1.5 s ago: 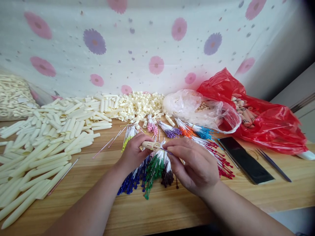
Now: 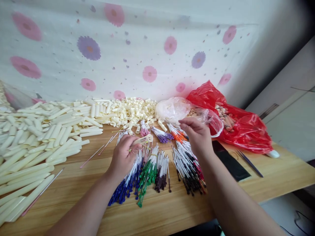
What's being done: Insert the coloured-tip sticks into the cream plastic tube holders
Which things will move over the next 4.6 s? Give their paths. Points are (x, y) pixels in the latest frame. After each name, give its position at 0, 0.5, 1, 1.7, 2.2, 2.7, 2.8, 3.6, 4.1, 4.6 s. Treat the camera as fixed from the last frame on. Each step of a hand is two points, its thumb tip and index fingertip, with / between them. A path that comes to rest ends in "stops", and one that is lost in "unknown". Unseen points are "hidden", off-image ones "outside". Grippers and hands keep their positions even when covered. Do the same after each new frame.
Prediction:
cream plastic tube holder: (143, 140) (143, 140) (144, 140) (144, 152) (136, 146) (143, 159) (144, 158) (150, 149) (152, 149) (149, 144)
orange-tipped stick: hidden hidden hidden (152, 145) (148, 160) (184, 166) (174, 166) (156, 149) (155, 148) hidden
left hand: (141, 144)/(142, 141) (141, 143)/(141, 141) (142, 143)/(142, 141) (151, 155)/(149, 160) (152, 153)/(152, 157) (154, 152)/(153, 152) (154, 152)/(154, 152) (149, 151)/(152, 144) (149, 151)/(150, 145) (145, 147)/(145, 140)
right hand: (180, 127)/(177, 125) (173, 131)/(174, 130) (175, 130)/(173, 128) (160, 141)/(155, 145) (156, 148)/(154, 145) (193, 178)/(192, 181) (185, 178)/(183, 181) (164, 151)/(158, 148) (163, 148)/(162, 150) (161, 147)/(156, 145)

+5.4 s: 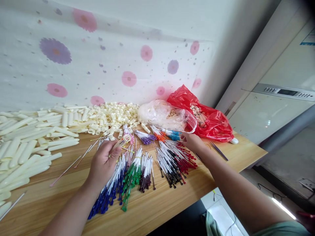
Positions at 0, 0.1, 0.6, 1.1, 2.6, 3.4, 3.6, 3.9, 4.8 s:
cream plastic tube holder: (123, 142) (123, 141) (105, 149) (97, 145) (119, 163) (128, 157) (131, 156) (132, 158) (112, 142)
light-blue-tipped stick: (176, 134) (181, 138) (133, 150) (121, 148) (145, 164) (129, 159) (132, 158) hidden hidden
left hand: (120, 147)/(122, 144) (120, 146)/(121, 143) (125, 151)/(126, 146) (119, 145)/(116, 147) (129, 155)/(128, 160) (132, 158)/(131, 153) (132, 163)/(133, 149) (130, 162)/(134, 152) (118, 146)/(114, 149)
right hand: (185, 142)/(183, 140) (191, 141)/(190, 144) (139, 156)/(142, 155) (131, 160)/(130, 149) (168, 178)/(164, 174) (136, 162)/(130, 162) (142, 158)/(136, 158) (142, 158)/(140, 160) (126, 170)/(124, 174)

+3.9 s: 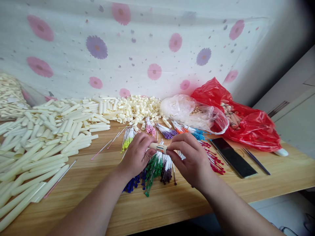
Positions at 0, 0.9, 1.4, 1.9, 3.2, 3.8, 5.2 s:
cream plastic tube holder: (158, 148) (138, 131) (132, 127) (142, 135) (145, 143) (150, 140) (138, 131)
dark-blue-tipped stick: hidden hidden hidden (149, 140) (156, 142) (156, 140) hidden
left hand: (157, 152)/(158, 143) (143, 135)/(139, 137) (139, 132)/(137, 134) (155, 142)/(153, 143) (152, 143)/(151, 141) (147, 141)/(150, 137) (144, 134)/(139, 138)
right hand: (169, 150)/(168, 151) (150, 159)/(148, 161) (136, 162)/(137, 166) (152, 140)/(155, 139) (168, 148)/(165, 146) (163, 140)/(160, 139) (159, 158)/(156, 161)

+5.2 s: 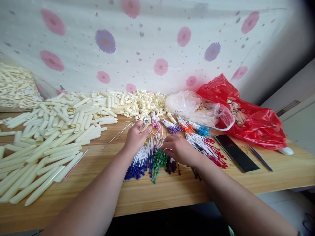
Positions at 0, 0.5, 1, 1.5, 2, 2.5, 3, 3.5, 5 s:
cream plastic tube holder: (145, 125) (156, 134) (160, 138) (152, 133) (153, 140) (155, 140) (157, 139) (156, 137) (163, 137)
green-tipped stick: hidden hidden hidden (164, 134) (189, 144) (169, 144) (165, 141) (164, 137) hidden
left hand: (151, 127)/(147, 131) (165, 142)/(166, 143) (165, 144)/(164, 149) (166, 139)/(164, 143) (162, 136)/(161, 138) (162, 137)/(162, 139) (163, 138)/(163, 139) (163, 137)/(160, 137) (164, 139)/(162, 135)
right hand: (165, 150)/(162, 152) (164, 151)/(158, 152) (168, 147)/(166, 148) (167, 135)/(168, 136) (202, 150)/(204, 145) (174, 152)/(171, 148) (169, 147)/(167, 145) (168, 138)/(164, 137) (174, 137)/(172, 138)

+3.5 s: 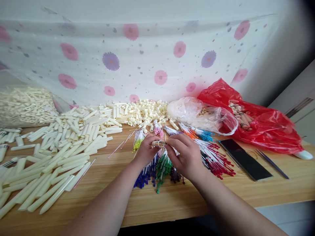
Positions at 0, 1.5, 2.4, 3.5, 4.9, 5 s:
cream plastic tube holder: (158, 144) (164, 144) (163, 140) (161, 142) (153, 138) (153, 138)
left hand: (164, 144)/(163, 144) (165, 146)/(164, 142) (161, 143)/(160, 136) (162, 144)/(160, 147) (168, 145)/(164, 148) (168, 145)/(164, 149)
right hand: (168, 146)/(164, 145) (174, 144)/(172, 145) (174, 144)/(169, 143) (195, 164)/(196, 169) (182, 175)/(186, 179) (183, 176)/(185, 179)

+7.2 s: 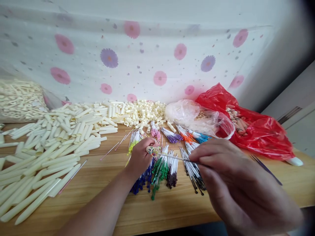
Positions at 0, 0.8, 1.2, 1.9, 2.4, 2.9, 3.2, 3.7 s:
cream plastic tube holder: (153, 151) (153, 152) (153, 152) (154, 150) (152, 151) (142, 138) (146, 144) (152, 149)
brown-tipped stick: (178, 158) (162, 153) (159, 154) hidden hidden hidden hidden hidden
dark metal tweezers: (267, 169) (267, 169) (267, 169) (267, 169) (267, 169) (267, 169) (267, 169) (240, 145)
left hand: (157, 144)/(156, 148) (149, 141)/(151, 138) (148, 141)/(150, 140) (146, 141)/(149, 139) (149, 142)/(151, 141) (154, 140)/(155, 142) (156, 142)/(158, 145) (159, 146)/(161, 149)
right hand: (203, 167)/(200, 163) (168, 154)/(164, 152) (166, 154)/(165, 156) (165, 155)/(163, 154) (170, 158)/(165, 153) (225, 157)/(221, 156) (266, 166)/(268, 166) (249, 154)/(244, 150)

